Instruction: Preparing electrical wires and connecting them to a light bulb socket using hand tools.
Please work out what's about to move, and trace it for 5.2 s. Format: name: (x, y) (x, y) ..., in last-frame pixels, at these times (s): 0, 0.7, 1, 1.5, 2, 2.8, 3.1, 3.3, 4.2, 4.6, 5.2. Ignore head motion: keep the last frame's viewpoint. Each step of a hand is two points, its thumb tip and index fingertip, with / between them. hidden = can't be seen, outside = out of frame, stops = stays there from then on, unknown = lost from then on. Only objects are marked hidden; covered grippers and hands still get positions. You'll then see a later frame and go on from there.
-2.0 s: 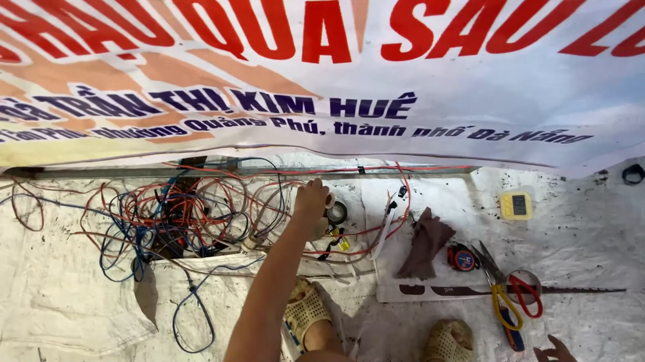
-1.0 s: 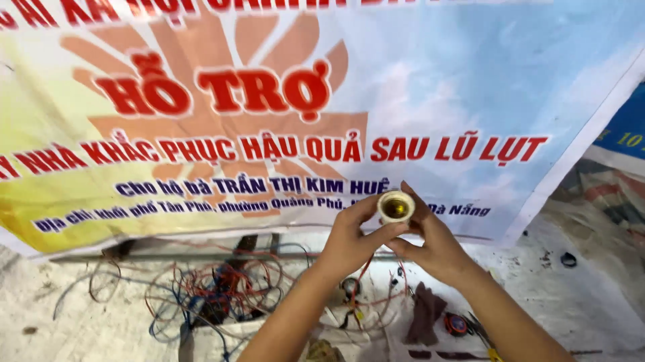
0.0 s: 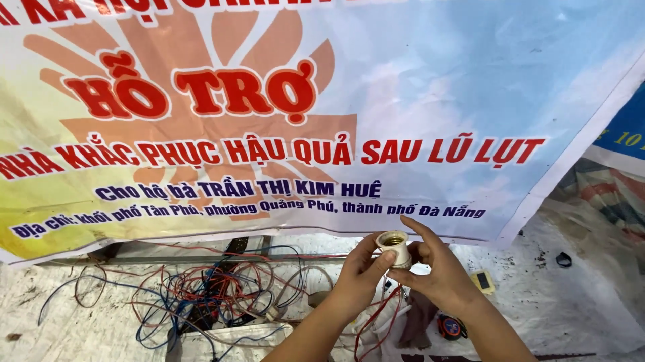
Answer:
white light bulb socket with red lead: (393, 247) (387, 249) (383, 245) (369, 238) (384, 243) (369, 260) (375, 261) (374, 263) (365, 262) (368, 266) hidden
left hand: (391, 254)/(396, 239) (388, 259)/(387, 238) (385, 259)/(374, 238) (376, 247)/(362, 239) (392, 255)/(376, 241) (393, 259)/(381, 246) (391, 253)/(382, 243) (389, 255)/(383, 248) (382, 261)/(388, 258) (386, 265)/(393, 265) (378, 250)/(375, 253)
right hand: (393, 280)/(402, 218) (388, 280)/(392, 223) (391, 272)/(400, 218) (372, 268)/(375, 243) (364, 260)/(367, 250) (382, 304)/(381, 291) (381, 315)/(379, 301) (383, 321)/(380, 305) (360, 295)/(356, 278) (358, 303)/(365, 303) (358, 275)/(363, 277)

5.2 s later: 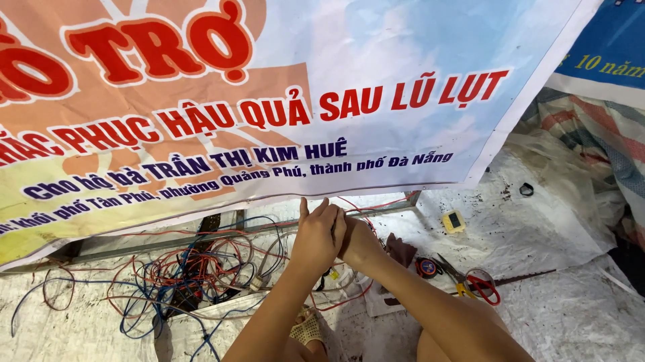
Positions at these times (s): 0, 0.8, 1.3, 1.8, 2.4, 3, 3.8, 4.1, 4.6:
white light bulb socket with red lead: hidden hidden hidden (339, 222) (340, 211) (342, 216) (324, 202) stops
left hand: (343, 215)/(341, 217) (338, 208)/(329, 219) (349, 226)/(346, 225) (353, 232)/(319, 180) (360, 221)/(331, 193) (345, 222)/(323, 184) (328, 205)/(291, 180) (326, 204)/(291, 181) (323, 202)/(291, 179)
right hand: (327, 242)/(333, 242) (323, 237)/(333, 236) (334, 266)/(350, 273) (341, 252)/(336, 231) (341, 230)/(347, 208) (336, 247)/(331, 233) (330, 221)/(335, 205) (332, 217)/(335, 207) (337, 208)/(328, 214)

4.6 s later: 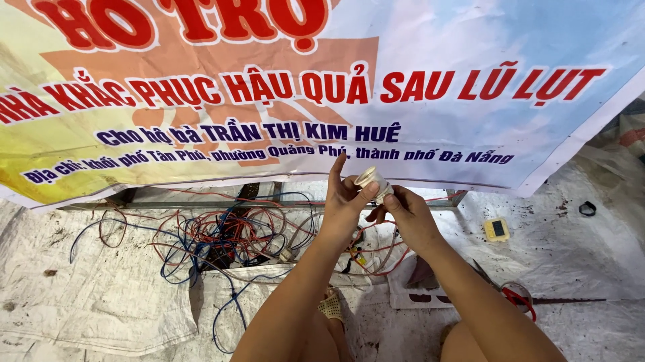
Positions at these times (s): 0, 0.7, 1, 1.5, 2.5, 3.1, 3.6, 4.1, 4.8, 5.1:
white light bulb socket with red lead: (374, 186) (382, 188) (382, 192) (383, 188) (378, 210) (381, 214) (383, 211) (381, 204) stops
left hand: (375, 185)/(343, 156) (380, 194)/(379, 168) (382, 200)/(382, 174) (389, 197)/(381, 169) (395, 210)/(397, 197) (395, 221)/(394, 208) (399, 223)/(392, 207) (401, 217)/(387, 198) (407, 207)/(382, 181) (393, 209)/(372, 171)
right hand: (386, 194)/(374, 198) (393, 201)/(384, 202) (387, 215)/(380, 206) (385, 213)/(382, 207) (370, 246)/(366, 230) (375, 244)/(375, 233) (376, 244)/(372, 222) (364, 234)/(361, 213) (365, 226)/(363, 209) (374, 223)/(373, 206)

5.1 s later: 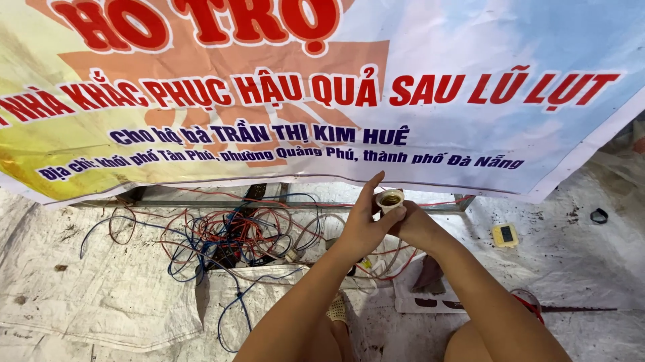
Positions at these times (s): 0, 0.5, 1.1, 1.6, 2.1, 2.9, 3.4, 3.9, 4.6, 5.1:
white light bulb socket with red lead: (390, 202) (387, 202) (374, 193) (360, 188) (372, 193) (369, 192) (350, 184) (358, 187) (370, 194) (370, 196)
left hand: (401, 213)/(381, 175) (405, 211)/(385, 189) (392, 198)/(368, 184) (379, 197)/(357, 178) (389, 203)/(374, 180) (385, 199)/(368, 180) (366, 192)/(349, 175) (374, 196)/(357, 175) (387, 206)/(369, 181) (385, 205)/(368, 183)
right hand: (381, 226)/(380, 210) (381, 220)/(382, 207) (367, 231)/(382, 203) (372, 227)/(379, 198) (383, 217)/(379, 208) (378, 219)/(382, 192) (396, 190)/(392, 180) (412, 177)/(396, 172) (407, 175)/(393, 188) (407, 177)/(396, 179)

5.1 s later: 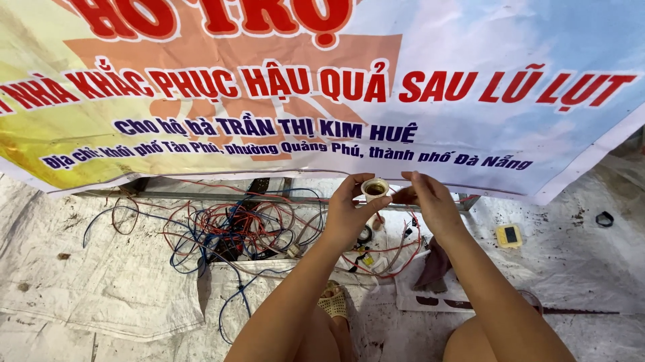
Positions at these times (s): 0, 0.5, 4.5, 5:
white light bulb socket with red lead: (375, 191) (373, 190) (319, 198) (376, 192)
blue and orange screwdriver: hidden hidden (502, 361) outside
left hand: (391, 201)/(373, 178) (390, 201)/(373, 179) (328, 212)/(321, 173) (388, 207)/(379, 164)
right hand: (413, 173)/(402, 175) (400, 181)/(393, 186) outside outside

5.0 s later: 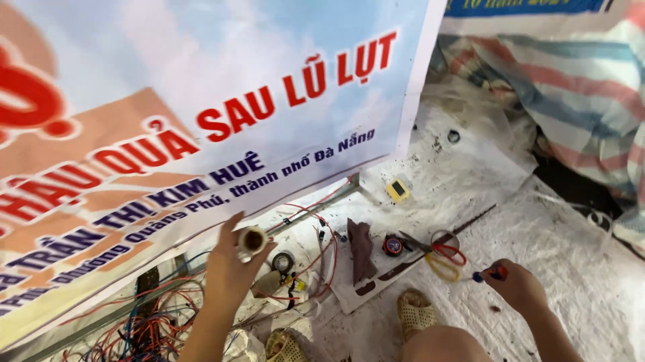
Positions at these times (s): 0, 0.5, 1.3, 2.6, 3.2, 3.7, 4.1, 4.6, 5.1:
white light bulb socket with red lead: (252, 241) (264, 233) (245, 243) (211, 247) (224, 249) (228, 253) (225, 254) (210, 246) (208, 245)
blue and orange screwdriver: (486, 276) (412, 178) (371, 200) (358, 171) (365, 177) (338, 214) (338, 223) (323, 249) (312, 267)
left hand: (272, 247)/(239, 212) (278, 242)/(258, 220) (267, 248)/(244, 231) (234, 246)/(215, 236) (248, 253)/(227, 238) (250, 256)/(222, 234) (247, 255)/(220, 235) (192, 246)/(211, 231) (180, 244)/(213, 229)
right hand: (483, 275)/(495, 275) (430, 208)/(449, 162) (345, 183)/(356, 188) (391, 146)/(385, 154) (371, 202)/(343, 165) (338, 240)/(339, 230) (339, 246)/(344, 240) (333, 264)/(312, 231) (324, 285)/(302, 247)

